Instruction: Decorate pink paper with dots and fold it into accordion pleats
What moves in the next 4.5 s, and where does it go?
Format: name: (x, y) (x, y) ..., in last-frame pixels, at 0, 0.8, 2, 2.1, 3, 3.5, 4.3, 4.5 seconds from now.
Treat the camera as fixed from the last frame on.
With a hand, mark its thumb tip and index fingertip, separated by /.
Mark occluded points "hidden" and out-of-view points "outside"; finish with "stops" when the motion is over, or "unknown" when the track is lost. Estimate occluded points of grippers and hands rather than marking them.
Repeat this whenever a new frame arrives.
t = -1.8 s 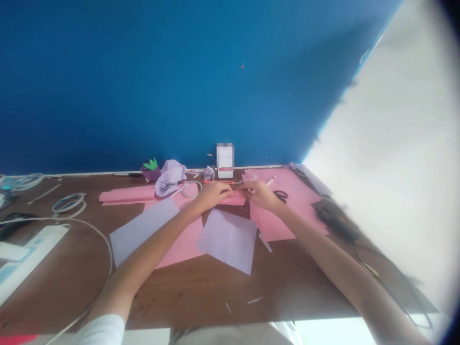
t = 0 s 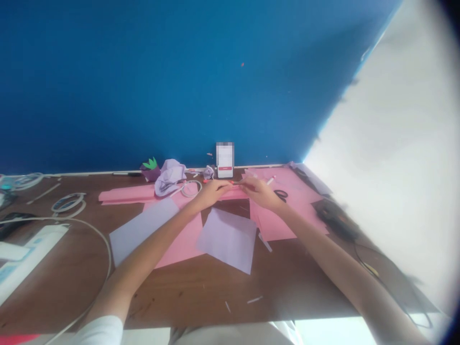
left hand: (232, 186)/(235, 189) (236, 194)/(234, 193) (235, 190)/(233, 197) (236, 191)/(235, 196) (229, 195)/(230, 199) (228, 199)/(228, 203) (223, 200)/(235, 188) (224, 189)/(230, 187)
right hand: (242, 186)/(236, 187) (244, 190)/(237, 186) (243, 186)/(237, 186) (243, 187)/(237, 187) (243, 192)/(236, 193) (247, 188)/(242, 194) (247, 187)/(242, 192) (251, 182)/(248, 186)

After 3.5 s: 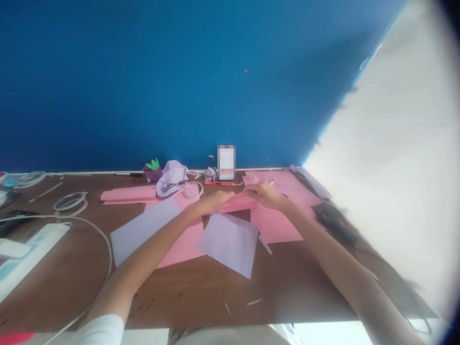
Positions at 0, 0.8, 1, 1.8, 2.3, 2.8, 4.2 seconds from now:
pleated pink paper sheet: (236, 202) (236, 199) (237, 194) (236, 195) stops
left hand: (229, 200)/(229, 204) (225, 202)/(237, 190) (225, 191)/(232, 188) (229, 194)/(231, 196) (220, 191)/(228, 187) (221, 195)/(224, 196) (226, 194)/(226, 197)
right hand: (249, 190)/(243, 195) (248, 189)/(243, 194) (252, 184)/(249, 188) (248, 185)/(245, 189) (249, 191)/(243, 191) (249, 195)/(244, 196) (244, 195)/(241, 194)

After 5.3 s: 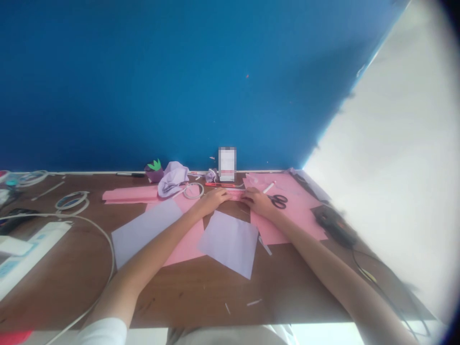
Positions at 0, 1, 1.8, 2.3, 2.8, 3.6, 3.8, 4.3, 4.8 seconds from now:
pleated pink paper sheet: (235, 195) (234, 195) (235, 196) (234, 196) (235, 196) (235, 194) (236, 196) (233, 205) (232, 212)
left hand: (225, 200)/(233, 199) (223, 199)/(227, 202) (220, 201)/(224, 204) (227, 199)/(226, 199) (228, 198)/(225, 199) (227, 198)/(229, 199) (227, 198)/(230, 200) (233, 195)/(233, 202) (234, 205)/(227, 212)

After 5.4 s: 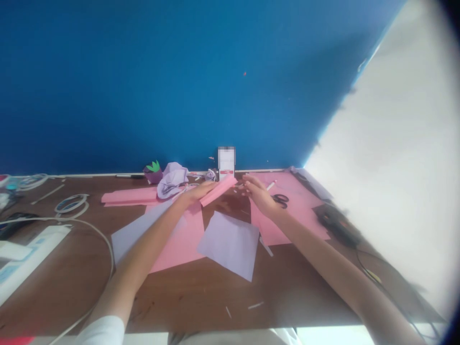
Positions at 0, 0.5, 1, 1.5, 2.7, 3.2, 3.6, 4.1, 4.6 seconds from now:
pleated pink paper sheet: (218, 191) (219, 191) (230, 209) stops
left hand: (219, 184)/(221, 189) (219, 184)/(222, 189) (232, 200)/(226, 208) (234, 202)/(232, 206) (230, 204)/(231, 204) (226, 203)/(229, 204) (221, 202)/(224, 206) (226, 202)/(226, 205) (229, 203)/(228, 204)
right hand: (246, 182)/(241, 179) (243, 190)/(239, 193) (239, 199)/(237, 198) (240, 202)/(236, 204) (238, 203)/(235, 206) (240, 202)/(238, 204) stops

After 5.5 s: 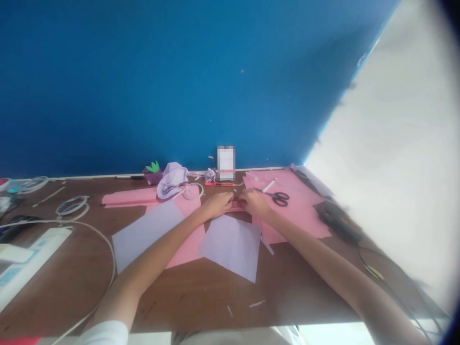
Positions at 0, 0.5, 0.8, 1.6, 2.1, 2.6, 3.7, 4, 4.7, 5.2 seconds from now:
pleated pink paper sheet: (234, 207) (233, 207) (232, 207) (233, 206) (233, 202) (234, 198) stops
right hand: (245, 202)/(240, 205) (241, 201)/(240, 203) (243, 201)/(241, 204) (247, 201)/(243, 202) (246, 197)/(240, 196) (244, 191)/(237, 191) (246, 200)/(242, 202) (246, 196)/(240, 197) (245, 199)/(242, 201) (248, 200)/(244, 201)

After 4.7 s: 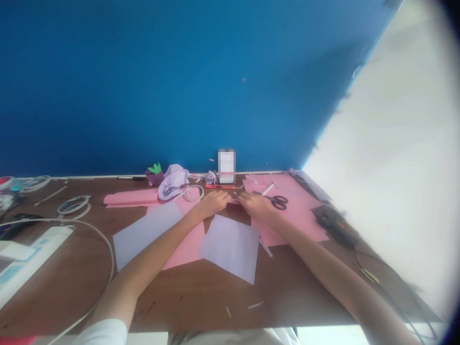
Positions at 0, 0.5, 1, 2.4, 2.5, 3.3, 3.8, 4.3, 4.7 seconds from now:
left hand: (224, 201)/(225, 202) (228, 202)/(226, 204) (229, 205)/(227, 205) (230, 203)/(229, 204) (230, 203)/(229, 204) (228, 202)/(232, 202) (233, 204)/(230, 209) stops

